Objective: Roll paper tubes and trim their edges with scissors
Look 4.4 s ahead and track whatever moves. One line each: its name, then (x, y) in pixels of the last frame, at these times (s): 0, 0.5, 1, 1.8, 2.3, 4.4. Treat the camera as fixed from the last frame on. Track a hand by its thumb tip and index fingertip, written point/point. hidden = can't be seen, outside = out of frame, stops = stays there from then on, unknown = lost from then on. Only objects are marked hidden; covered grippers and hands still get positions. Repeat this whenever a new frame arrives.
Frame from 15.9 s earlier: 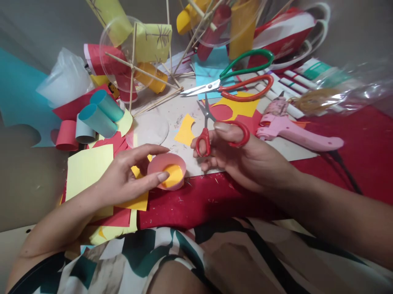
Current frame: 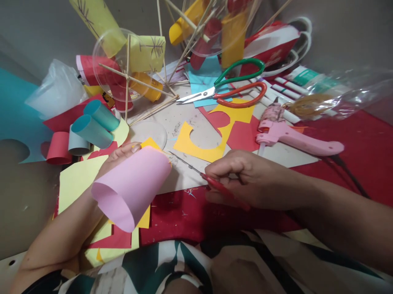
pink paper tube with yellow base: hidden (138, 189) (146, 200) (150, 205) (150, 205) hidden
small red-handled scissors: (209, 180) (202, 181) (198, 182) (203, 185) (200, 184) (199, 171)
right hand: (196, 207)/(236, 193) (194, 197)/(230, 192) (195, 197)/(226, 194) (187, 208)/(225, 196) (184, 206)/(222, 198) (183, 196)/(223, 185)

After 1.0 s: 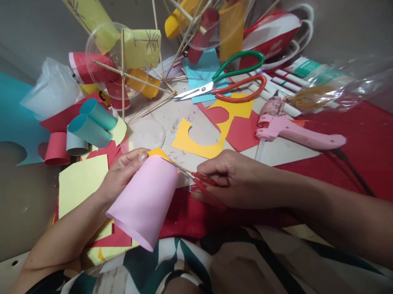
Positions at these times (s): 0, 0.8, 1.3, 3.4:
small red-handled scissors: (196, 180) (202, 183) (198, 182) (198, 168)
left hand: (149, 155)/(151, 163) (155, 161)/(156, 171) (153, 164)/(157, 164) unknown
right hand: (193, 195)/(226, 191) (185, 206)/(224, 193) (183, 204)/(221, 196) (182, 194)/(222, 182)

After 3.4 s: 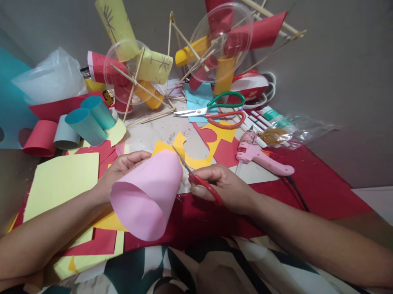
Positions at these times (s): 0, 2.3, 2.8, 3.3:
right hand: (180, 197)/(212, 191) (179, 186)/(212, 188) (182, 192)/(211, 192) (181, 196)/(207, 197)

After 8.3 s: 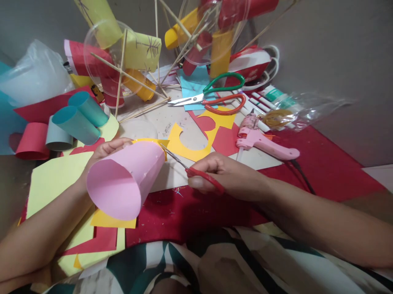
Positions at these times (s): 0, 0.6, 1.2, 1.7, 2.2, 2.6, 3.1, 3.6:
pink paper tube with yellow base: (127, 176) (135, 194) (138, 199) (131, 200) (131, 199) (129, 203) (126, 201) (129, 163)
small red-handled scissors: (192, 171) (189, 174) (190, 178) (188, 181) (189, 180) (187, 181) (185, 181) (189, 170)
left hand: (132, 147)/(134, 146) (147, 162)/(144, 157) (146, 157)/(147, 158) (145, 157)/(145, 159) (144, 157)/(144, 155) (146, 159)/(145, 160) (141, 155)/(143, 157) (130, 150)/(141, 145)
right hand: (182, 191)/(216, 186) (179, 195)/(210, 189) (185, 191)/(203, 188) (185, 195)/(212, 191) (189, 189)/(210, 192) (188, 192)/(210, 191) (186, 189)/(206, 192) (171, 186)/(207, 182)

